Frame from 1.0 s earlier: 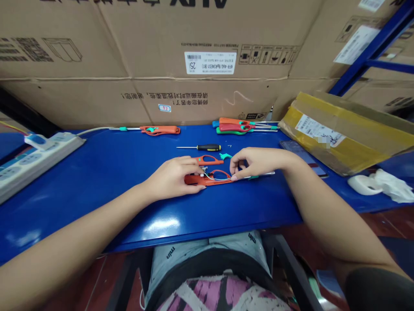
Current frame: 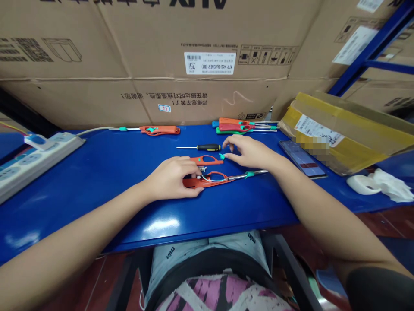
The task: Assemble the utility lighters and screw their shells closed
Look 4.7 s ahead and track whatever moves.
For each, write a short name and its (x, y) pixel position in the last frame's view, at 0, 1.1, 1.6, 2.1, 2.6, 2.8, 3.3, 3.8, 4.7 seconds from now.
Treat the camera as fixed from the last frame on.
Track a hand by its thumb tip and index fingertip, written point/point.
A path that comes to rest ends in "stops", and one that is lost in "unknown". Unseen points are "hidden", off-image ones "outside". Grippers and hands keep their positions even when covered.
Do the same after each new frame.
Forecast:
green plastic trigger: (223, 156) (206, 166) (204, 165) (207, 164) (211, 164) (213, 166) (216, 175) (215, 174) (223, 179)
metal nozzle tube with wired igniter: (243, 175) (234, 177) (234, 177) (234, 177) (238, 177) (238, 177) (236, 178) (240, 179) (244, 182)
left hand: (200, 187)/(199, 180) (206, 173)/(205, 172) (205, 170)/(203, 171) (203, 170)/(204, 171) (201, 180)/(197, 180) (200, 182)/(198, 181) (202, 176)/(201, 176) (203, 178)/(203, 177) (204, 180)/(205, 179)
right hand: (226, 156)/(224, 151) (207, 162)/(206, 164) (206, 165)/(206, 163) (207, 167)/(208, 161) (211, 170)/(210, 167) (213, 171)/(210, 168) (217, 177)/(215, 174) (210, 171)/(214, 171) (220, 177)/(220, 177)

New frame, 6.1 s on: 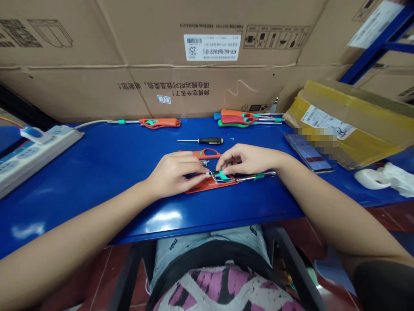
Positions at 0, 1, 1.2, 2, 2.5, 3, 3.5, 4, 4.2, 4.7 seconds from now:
orange lighter shell half: (210, 185) (210, 184) (211, 184) (212, 181) (212, 180) (212, 180) (213, 178) (211, 174) stops
green plastic trigger: (223, 176) (221, 176) (221, 176) (223, 176) (222, 174) (222, 174) (223, 171) (219, 167) stops
left hand: (207, 176)/(208, 176) (208, 177)/(208, 175) (208, 178)/(208, 176) (210, 187)/(210, 176) (209, 175)/(210, 175) (209, 174)/(208, 175) (212, 186)/(208, 171) (207, 178)/(204, 170) stops
right hand: (223, 175)/(217, 175) (219, 174)/(211, 173) (219, 173)/(212, 173) (219, 175)/(216, 173) (217, 173)/(214, 172) (214, 173)/(213, 173) (216, 170)/(216, 169) (211, 164)/(213, 164) stops

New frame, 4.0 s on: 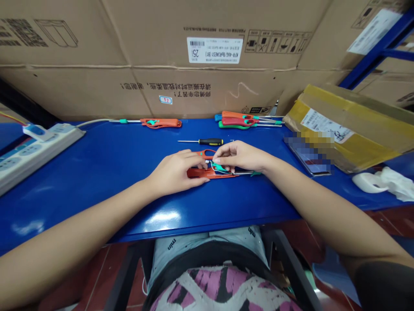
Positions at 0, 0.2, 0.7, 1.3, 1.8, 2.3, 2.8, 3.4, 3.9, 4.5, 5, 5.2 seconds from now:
metal nozzle tube with wired igniter: (248, 174) (248, 173) (247, 172) (247, 174) (248, 175) (250, 176) (252, 180) stops
left hand: (207, 178)/(204, 171) (207, 177)/(208, 171) (209, 176)/(214, 175) (212, 177)/(214, 175) (210, 177)/(216, 177) (211, 181)/(208, 166) (209, 179)/(214, 167) (209, 179)/(215, 164) (209, 179)/(215, 163) (210, 180)/(214, 170) (211, 180)/(213, 175) (211, 180)/(213, 174)
right hand: (211, 164)/(213, 164) (212, 163)/(214, 162) (213, 162)/(214, 162) (211, 162)/(213, 163) (212, 164)/(213, 164) (215, 166)/(216, 168) (214, 170)/(217, 171) (215, 169)/(217, 169) (217, 172)/(218, 172) stops

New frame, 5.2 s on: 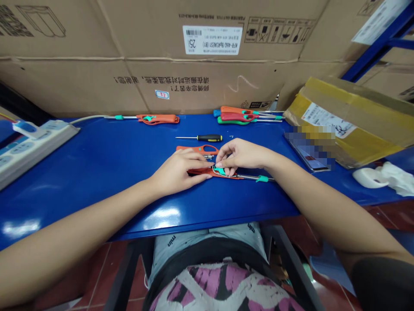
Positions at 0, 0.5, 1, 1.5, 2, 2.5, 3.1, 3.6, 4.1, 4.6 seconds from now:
green plastic trigger: (220, 171) (221, 171) (226, 170) (224, 170) (229, 165) (226, 155) (227, 155) (229, 155) (223, 155) (223, 155)
metal nozzle tube with wired igniter: (252, 177) (252, 177) (252, 175) (252, 177) (252, 175) (252, 176) (251, 177) (249, 174) (240, 163) (241, 163)
left hand: (209, 177)/(212, 171) (210, 176)/(212, 172) (209, 176)/(212, 170) (209, 177)/(214, 167) (209, 175)/(214, 167) (209, 168)/(212, 168) (209, 168)/(213, 163) (208, 177)/(210, 167) (207, 173)/(206, 163) (208, 174)/(205, 166)
right hand: (215, 169)/(217, 167) (215, 167)/(217, 166) (219, 164)/(220, 166) (229, 174)/(236, 176) (234, 165)/(238, 169) (226, 158)/(224, 157) (219, 165)/(217, 168) (232, 167)/(237, 166) (236, 169)/(241, 165) (236, 167)/(242, 164)

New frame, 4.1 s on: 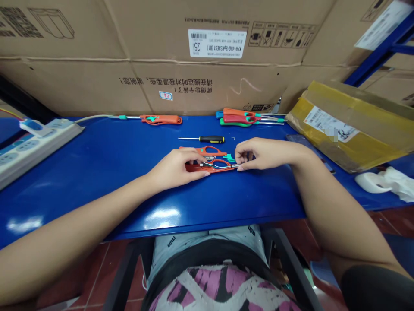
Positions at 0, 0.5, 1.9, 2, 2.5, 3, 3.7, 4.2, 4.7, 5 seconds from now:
orange lighter shell half: (209, 168) (209, 169) (203, 162) (203, 162) (203, 163) (202, 161) (209, 169) stops
metal nozzle tube with wired igniter: (242, 165) (243, 164) (239, 154) (239, 154) (239, 154) (238, 150) stops
left hand: (209, 174)/(208, 164) (210, 175)/(207, 167) (209, 169)/(212, 152) (210, 170)/(213, 155) (211, 171)/(213, 164) (209, 168)/(210, 164) (207, 174)/(211, 163) (206, 167)/(207, 157) stops
right hand: (238, 171)/(243, 167) (238, 169)/(244, 166) (228, 162)/(235, 161) (227, 162)/(237, 161) (227, 163)/(237, 161) (229, 159)/(242, 158) (227, 159)/(232, 159) (228, 153)/(232, 156) (228, 155)/(232, 157) (225, 156)/(225, 153)

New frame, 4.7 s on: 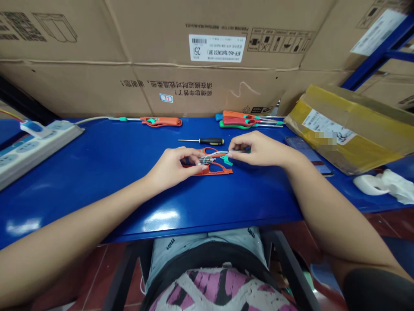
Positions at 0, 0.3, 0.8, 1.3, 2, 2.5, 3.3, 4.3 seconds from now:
metal nozzle tube with wired igniter: (237, 152) (236, 152) (234, 152) (233, 155) (218, 162) (218, 164) (218, 165) (214, 172)
left hand: (205, 167)/(206, 157) (206, 167)/(206, 157) (209, 160)/(208, 153) (203, 155)/(207, 149) (207, 163)/(210, 159) (208, 164)/(211, 160) (210, 166)/(211, 163) (207, 178)/(205, 180)
right hand: (228, 157)/(232, 159) (225, 158)/(224, 155) (228, 152)/(220, 154) (222, 160)/(217, 157) (212, 171)/(209, 168) (211, 173)/(211, 175) (209, 177)/(210, 180) (209, 182)/(213, 186)

